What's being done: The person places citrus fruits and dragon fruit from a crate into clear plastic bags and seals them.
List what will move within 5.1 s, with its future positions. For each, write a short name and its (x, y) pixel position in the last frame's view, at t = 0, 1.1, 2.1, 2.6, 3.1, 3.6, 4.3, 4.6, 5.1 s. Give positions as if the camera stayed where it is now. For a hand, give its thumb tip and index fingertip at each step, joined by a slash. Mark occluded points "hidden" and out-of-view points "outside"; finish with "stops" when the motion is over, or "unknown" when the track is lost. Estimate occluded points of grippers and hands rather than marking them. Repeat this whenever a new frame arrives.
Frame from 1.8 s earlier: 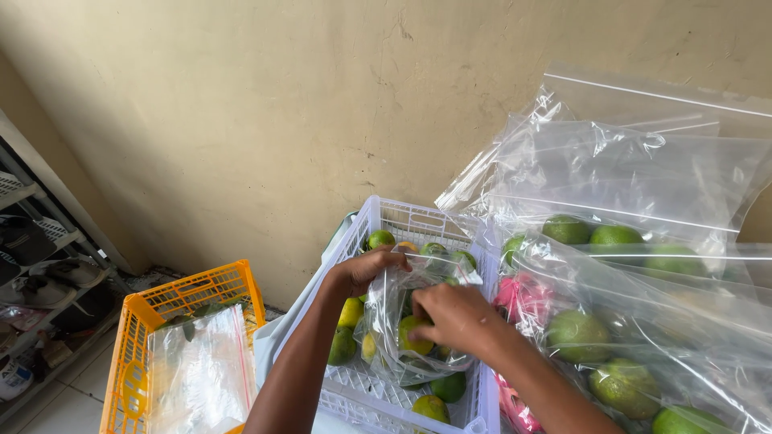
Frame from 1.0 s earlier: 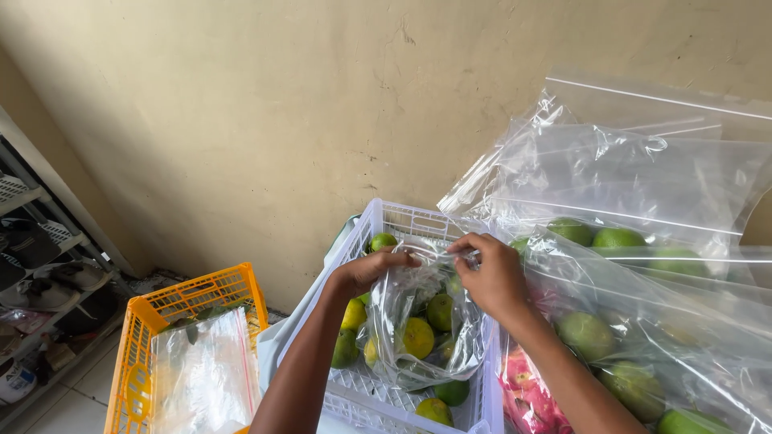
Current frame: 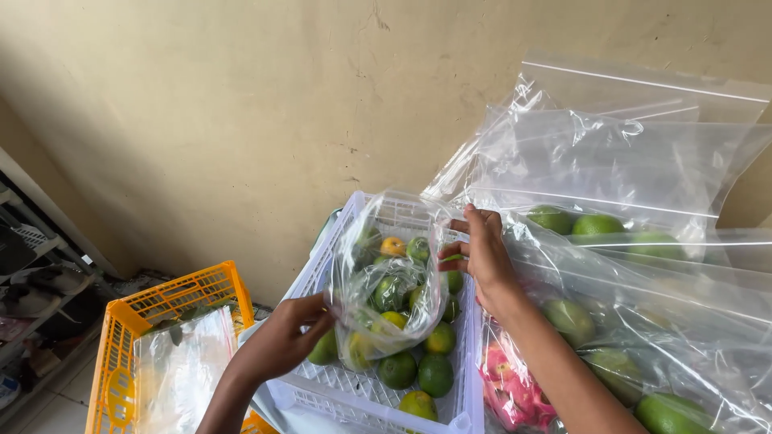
clear zip bag with red seal containing citrus fruits: (388, 280) (376, 285) (365, 298) (331, 254) (351, 193) (352, 170) (359, 268) (355, 279) (351, 296)
left hand: (336, 313)/(348, 321) (285, 265)/(286, 258) (218, 219)/(233, 227) (167, 158)/(175, 172) (190, 91)/(177, 102) (199, 78)/(194, 76) (246, 188)/(241, 190) (231, 209)/(234, 203) (238, 259)/(237, 264)
right hand: (468, 207)/(467, 222) (464, 213)/(465, 229) (438, 222)/(443, 215) (474, 131)/(491, 126) (512, 71)/(529, 88) (530, 56)/(540, 75) (491, 165)/(494, 168) (484, 173)/(490, 176) (466, 199)/(487, 128)

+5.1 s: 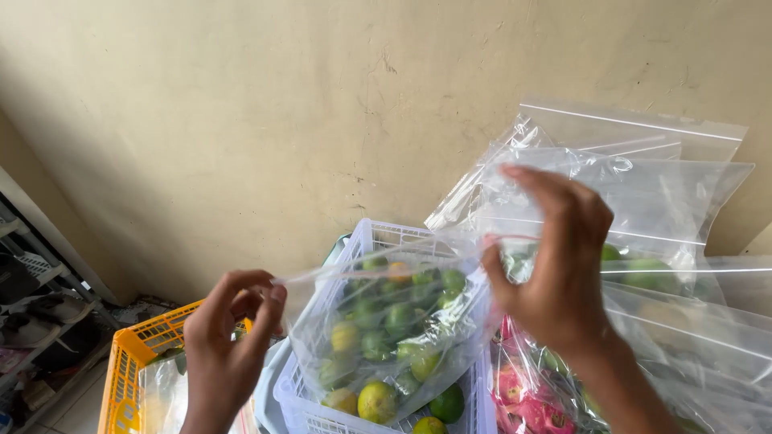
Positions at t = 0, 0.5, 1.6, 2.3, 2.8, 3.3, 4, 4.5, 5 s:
clear zip bag with red seal containing citrus fruits: (384, 325) (393, 361) (402, 371) (411, 366) (414, 376) stops
left hand: (280, 292)/(278, 297) (327, 323)/(326, 327) (344, 308)/(344, 305) (364, 313)/(368, 312) (374, 319)/(370, 322) (374, 318)/(369, 319) (368, 316)/(366, 320) (377, 322)/(377, 318) (369, 317)/(369, 320)
right hand: (492, 236)/(513, 177) (339, 322)/(348, 316) (354, 300)/(357, 295) (386, 303)/(387, 301) (378, 308)/(387, 309) (386, 308)/(388, 307) stops

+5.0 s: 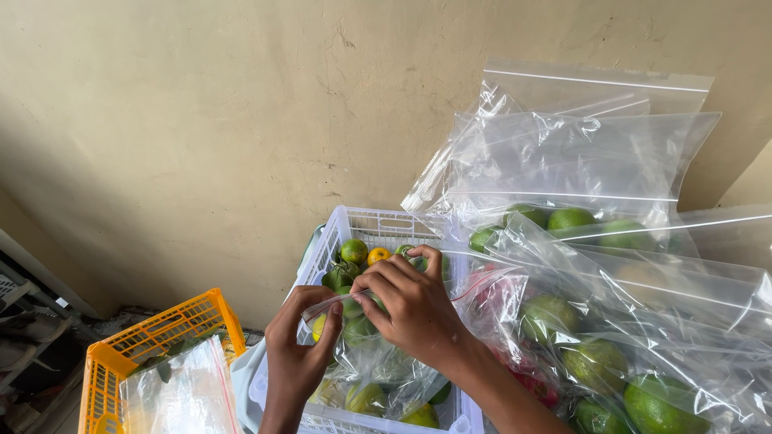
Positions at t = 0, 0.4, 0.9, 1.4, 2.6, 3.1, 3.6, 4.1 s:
left hand: (337, 304)/(338, 308) (345, 307)/(344, 306) (341, 305)/(341, 309) (339, 303)/(340, 304) (335, 305)/(338, 303) (351, 304)/(338, 287) (346, 304)/(347, 303) (352, 302)/(347, 293)
right hand: (356, 293)/(359, 292) (350, 297)/(356, 294) (355, 296)/(357, 293) (353, 295)/(358, 288) (363, 287)/(364, 290) (364, 292)/(365, 294) (360, 297)/(362, 297) (374, 287)/(370, 288)

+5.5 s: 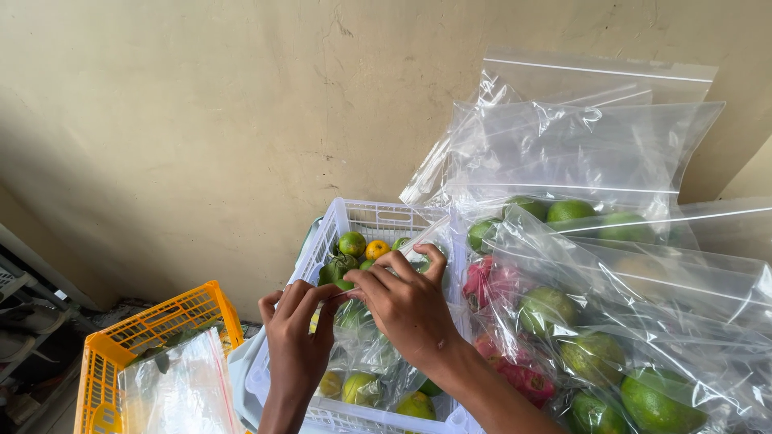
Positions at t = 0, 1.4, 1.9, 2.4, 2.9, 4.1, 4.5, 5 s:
clear zip bag with red seal containing citrus fruits: (374, 347) (375, 347) (375, 343) (372, 333) (367, 324) stops
right hand: (357, 286)/(350, 277) (363, 286)/(365, 283) (359, 286)/(361, 283) (359, 288)/(358, 286) (354, 288)/(352, 276) (365, 282)/(359, 270) (357, 282)/(356, 282) (362, 279)/(354, 271)

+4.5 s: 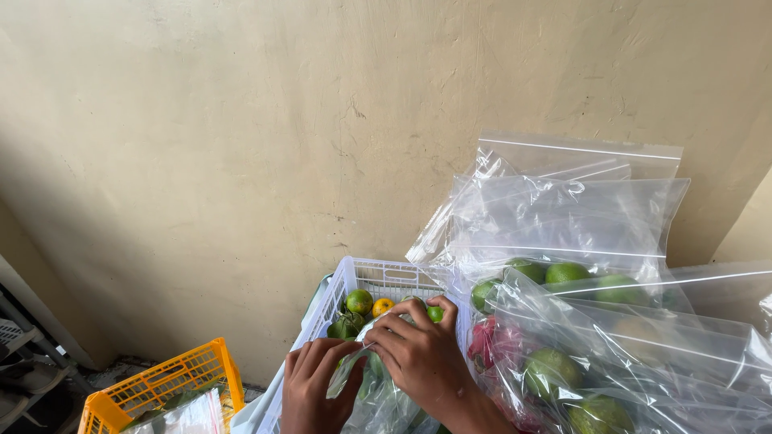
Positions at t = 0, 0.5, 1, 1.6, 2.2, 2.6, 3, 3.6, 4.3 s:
left hand: (362, 362)/(358, 348) (346, 352)/(345, 348) (360, 361)/(358, 347) (347, 353)/(343, 351) (360, 361)/(359, 352) (352, 358)/(346, 352) stops
right hand: (369, 342)/(369, 343) (374, 340)/(367, 332) (372, 344)/(368, 343) (368, 341)/(369, 331) (371, 343)/(370, 345) (365, 343)/(370, 332) (363, 348)/(366, 343) (359, 347)/(364, 344) (355, 357)/(359, 352)

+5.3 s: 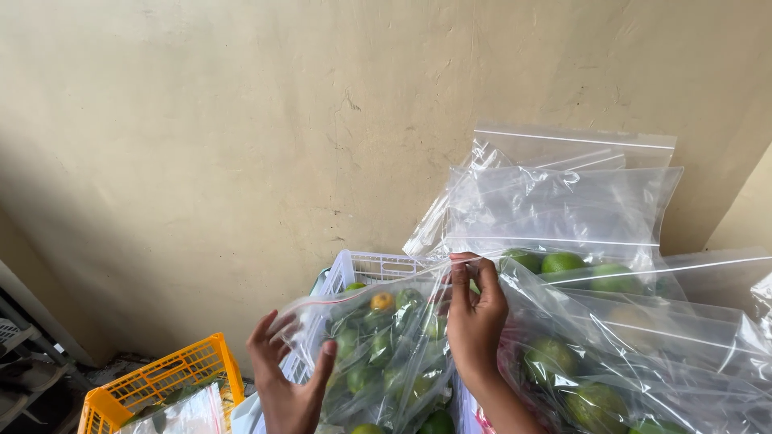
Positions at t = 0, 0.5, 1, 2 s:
clear zip bag with red seal containing citrus fruits: (380, 350) (354, 348) (382, 319) (598, 235)
left hand: (332, 342)/(276, 311) (269, 338)/(213, 320) (249, 279)/(182, 244) (646, 301)/(646, 247)
right hand: (456, 268)/(453, 265) (380, 317)/(390, 297) (453, 291)/(441, 291) (648, 197)/(667, 205)

